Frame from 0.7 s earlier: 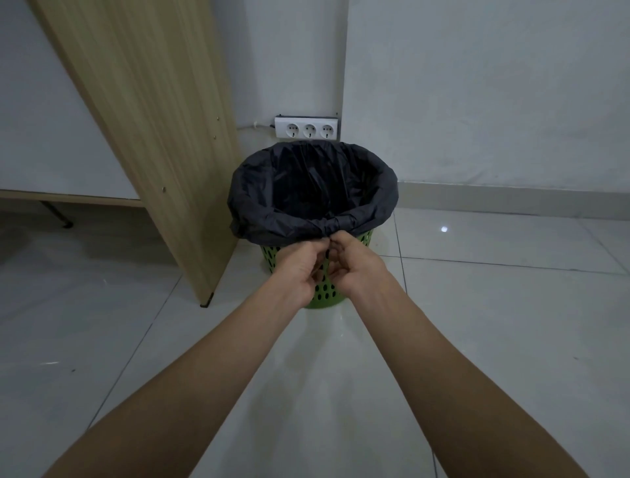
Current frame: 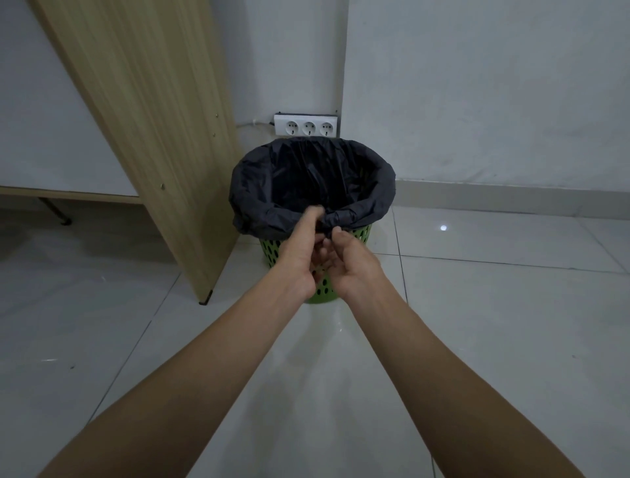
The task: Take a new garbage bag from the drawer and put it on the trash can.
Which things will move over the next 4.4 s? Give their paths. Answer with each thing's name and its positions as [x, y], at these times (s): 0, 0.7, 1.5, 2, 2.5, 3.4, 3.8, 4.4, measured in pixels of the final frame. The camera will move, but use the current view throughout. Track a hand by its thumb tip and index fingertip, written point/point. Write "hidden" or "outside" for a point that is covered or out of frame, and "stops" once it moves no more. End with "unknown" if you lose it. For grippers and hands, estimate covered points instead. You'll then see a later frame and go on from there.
black garbage bag: [312, 187] [323, 182] [331, 184] [333, 178] [332, 177] [334, 177] [336, 181] [341, 181]
green perforated trash can: [317, 264] [332, 251] [330, 253] [331, 249] [330, 249] [332, 249] [331, 254] [330, 254]
left hand: [327, 209]/[331, 236] [310, 209]/[333, 235] [281, 238]/[285, 231] [288, 226]/[292, 225] [279, 220]/[273, 212] [276, 215]/[280, 208] [268, 203]/[268, 198] [271, 190]/[278, 189]
right hand: [326, 232]/[326, 233] [350, 212]/[361, 215] [380, 198]/[385, 208] [385, 194]/[390, 206] [385, 196]/[394, 205] [382, 203]/[390, 208] [377, 212]/[380, 216] [362, 213]/[366, 216]

